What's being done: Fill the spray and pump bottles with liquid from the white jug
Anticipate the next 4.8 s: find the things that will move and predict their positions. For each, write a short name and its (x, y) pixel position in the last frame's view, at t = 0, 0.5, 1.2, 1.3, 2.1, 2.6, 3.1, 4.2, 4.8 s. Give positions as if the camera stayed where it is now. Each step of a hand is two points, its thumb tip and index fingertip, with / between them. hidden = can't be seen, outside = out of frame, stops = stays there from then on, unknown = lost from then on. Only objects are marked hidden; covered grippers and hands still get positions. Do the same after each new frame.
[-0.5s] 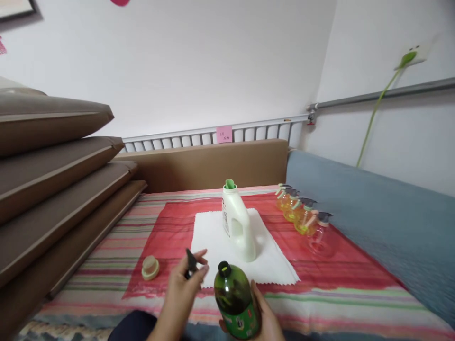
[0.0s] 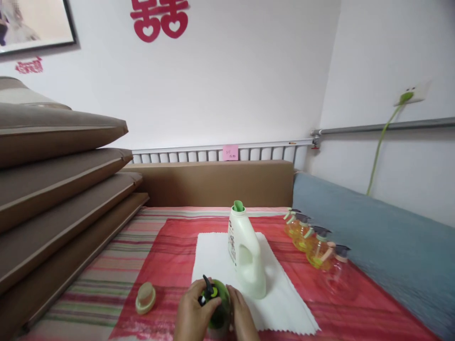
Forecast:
white jug with green spout: (245, 251) (245, 249) (271, 293) (275, 303) (273, 307) (269, 301) (267, 296) (271, 292) (273, 293)
dark green round bottle: (219, 306) (212, 301) (213, 300) (212, 300) (215, 299) stops
black pump head: (208, 290) (206, 288) (204, 300) (204, 299) (208, 297) stops
left hand: (218, 295)/(215, 283) (213, 296)/(209, 280) (215, 315)/(206, 281) (215, 315)/(206, 281) (218, 314)/(209, 282) stops
right hand: (228, 286)/(224, 287) (253, 265)/(258, 257) (276, 274)/(283, 282) (283, 285)/(290, 294) (268, 291)/(285, 303) (262, 286)/(275, 289) (258, 282)/(272, 286) (259, 278)/(270, 281) (258, 277)/(270, 281)

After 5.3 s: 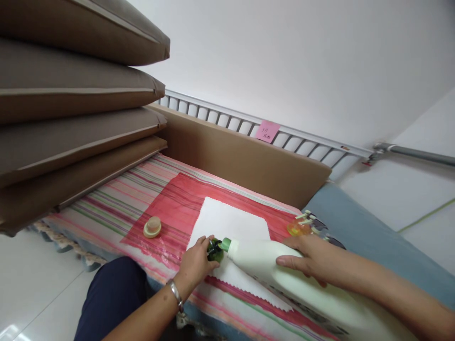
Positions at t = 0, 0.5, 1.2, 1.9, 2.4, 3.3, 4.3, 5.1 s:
white jug with green spout: (299, 281) (298, 281) (299, 281) (300, 282) (299, 280) (299, 279) (300, 276) (288, 300)
right hand: (277, 258)/(288, 266) (277, 258)/(287, 265) (277, 258)/(286, 264) (278, 258)/(286, 263) (277, 256)/(284, 261) (271, 257)/(286, 261) (276, 253)/(290, 259) (286, 275)/(296, 287)

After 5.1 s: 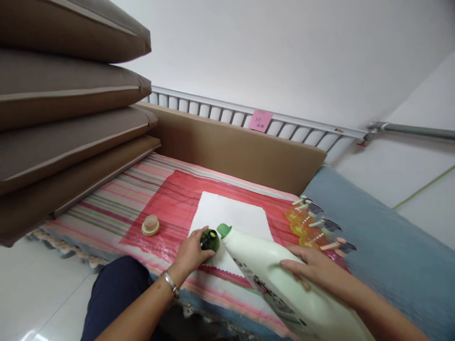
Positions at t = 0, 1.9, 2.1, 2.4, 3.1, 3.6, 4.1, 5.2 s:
white jug with green spout: (284, 282) (259, 207) stops
dark green round bottle: hidden (206, 236) (204, 241) (208, 245) stops
black pump head: hidden hidden hidden hidden (188, 208) (215, 201) (208, 228) (211, 225)
right hand: (279, 259)/(290, 270) (203, 237)/(206, 227) (203, 247)/(208, 229) (208, 248)/(207, 229) (206, 243)/(212, 225) stops

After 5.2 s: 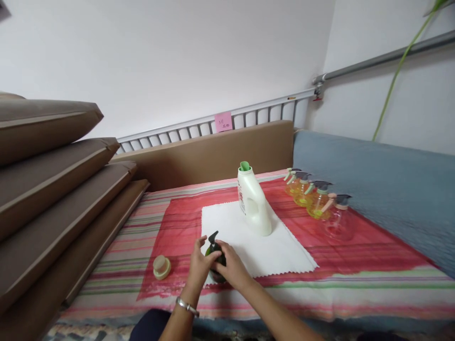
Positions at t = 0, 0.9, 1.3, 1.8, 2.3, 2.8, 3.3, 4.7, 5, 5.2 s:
dark green round bottle: (217, 265) (215, 265) (214, 262) (214, 262) (216, 264) (217, 263) (216, 267) (247, 249) (347, 252) (368, 247)
black pump head: (214, 242) (212, 247) (209, 246) (209, 245) (211, 246) (211, 244) (212, 245) (252, 229) (359, 228) (380, 225)
left hand: (214, 252)/(205, 238) (218, 253)/(213, 243) (218, 252)/(210, 239) (216, 253)/(211, 242) (218, 253)/(213, 246) (220, 257)/(214, 241) (216, 258)/(218, 246) unknown
right hand: (214, 263)/(214, 243) (213, 264)/(213, 244) (209, 268)/(212, 243) (208, 270)/(213, 243) (213, 265)/(214, 244) (215, 263)/(214, 245) (214, 265)/(213, 245) (248, 242)/(247, 230) (350, 240)/(341, 232) (370, 237)/(360, 227)

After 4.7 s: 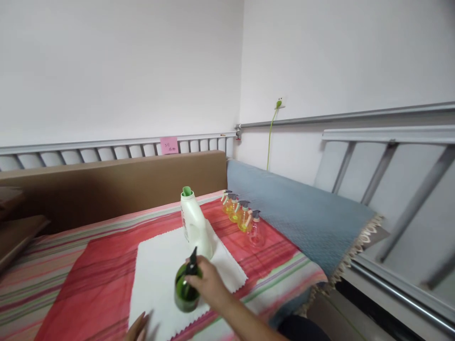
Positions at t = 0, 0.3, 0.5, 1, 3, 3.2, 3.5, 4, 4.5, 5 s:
dark green round bottle: (187, 288) (262, 261) (273, 252) (273, 252) (267, 252) stops
black pump head: (193, 261) (266, 238) (276, 233) (277, 233) (274, 236) stops
right hand: (188, 279)/(188, 264) (263, 250)/(258, 243) (272, 243)/(267, 236) (269, 238)/(274, 236) unknown

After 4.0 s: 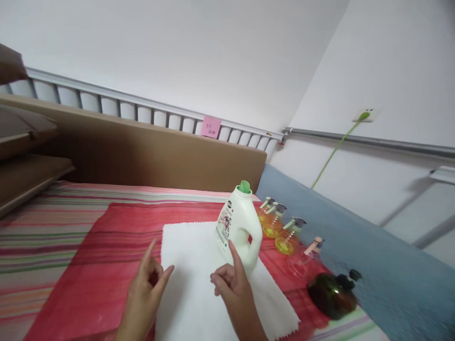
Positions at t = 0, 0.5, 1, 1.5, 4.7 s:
white jug with green spout: (239, 227) (239, 227) (239, 227) (239, 227) (184, 256)
left hand: (169, 264)/(153, 241) (166, 258)/(141, 216) (160, 257)/(151, 220) (188, 322)/(193, 286) (160, 266)/(148, 243)
right hand: (215, 270)/(228, 243) (262, 250)/(287, 213) (238, 245)/(252, 216) (255, 241)/(258, 234) unknown

